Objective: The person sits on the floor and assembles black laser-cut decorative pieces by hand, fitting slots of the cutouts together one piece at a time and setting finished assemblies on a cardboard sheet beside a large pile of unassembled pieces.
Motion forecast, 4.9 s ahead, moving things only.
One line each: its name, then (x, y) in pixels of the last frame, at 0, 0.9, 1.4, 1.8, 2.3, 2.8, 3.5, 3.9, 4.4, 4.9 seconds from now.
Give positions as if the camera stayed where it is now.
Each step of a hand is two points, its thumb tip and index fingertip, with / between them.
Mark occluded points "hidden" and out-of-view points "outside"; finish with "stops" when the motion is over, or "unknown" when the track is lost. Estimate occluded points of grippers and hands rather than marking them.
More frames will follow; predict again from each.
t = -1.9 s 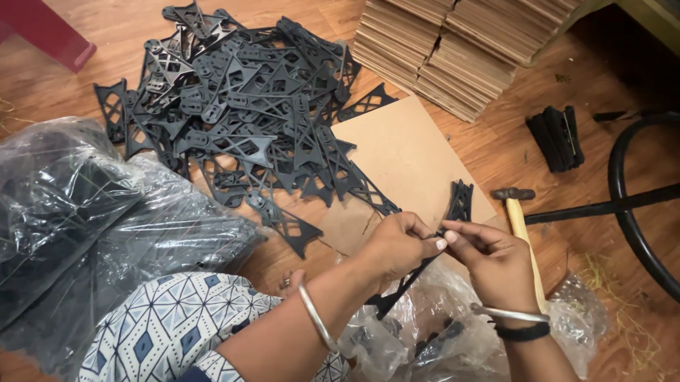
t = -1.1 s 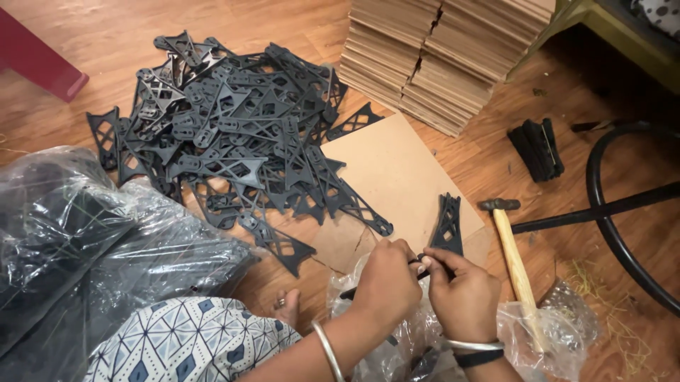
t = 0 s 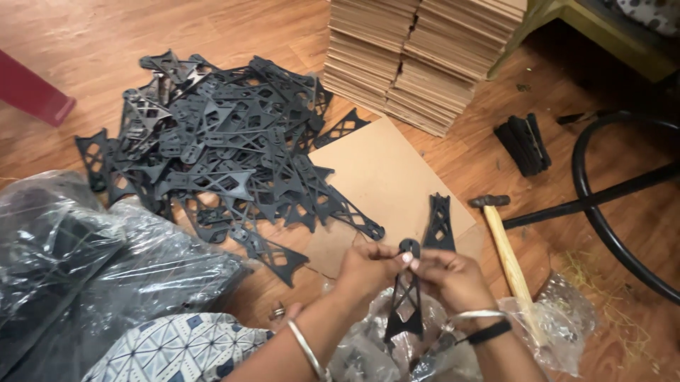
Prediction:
black lattice bracket: (406, 292) (407, 309) (407, 293) (409, 294) (406, 292) (399, 297) (390, 300) (375, 295) (399, 299) (393, 299)
left hand: (405, 259)/(402, 258) (407, 282)/(399, 276) (418, 262)/(421, 257) (418, 261)/(426, 261) (423, 254)/(424, 258) (418, 254)/(417, 257) (421, 276)/(412, 271) (409, 277)/(402, 271) (412, 256)/(410, 258) (412, 259)/(398, 264)
right hand: (416, 264)/(411, 257) (403, 268)/(417, 267) (453, 247)/(440, 239) (458, 250)/(445, 238) (448, 249)/(435, 236) (439, 253)/(428, 243) (432, 264)/(425, 258) (424, 262)/(422, 263) (420, 253)/(403, 256) (404, 268)/(397, 259)

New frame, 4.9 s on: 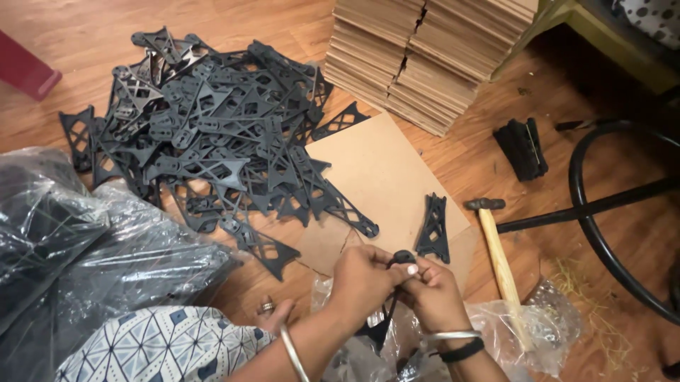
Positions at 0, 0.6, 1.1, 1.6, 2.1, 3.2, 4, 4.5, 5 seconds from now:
black lattice bracket: (387, 303) (384, 291) (367, 272) (318, 192) stops
black lattice bracket: (433, 227) (433, 227) (433, 227) (434, 230) (385, 235) (430, 347) (464, 344) (426, 323) (414, 308)
small black plastic cap: hidden hidden hidden hidden hidden (516, 286) (591, 279) (466, 273) (454, 273)
left hand: (409, 265)/(395, 269) (403, 248)/(390, 249) (375, 222)/(356, 225) (353, 196)/(324, 192) (380, 206)/(378, 214) (444, 303)/(455, 273) (493, 323)/(508, 292) (454, 300)/(462, 284) (441, 289)/(446, 276)
right hand: (400, 273)/(394, 263) (409, 263)/(402, 258) (412, 251)/(421, 242) (417, 250)/(459, 232) (414, 250)/(401, 258) (543, 289)/(523, 276) (622, 292)/(606, 249) (484, 275)/(474, 255) (472, 277)/(466, 259)

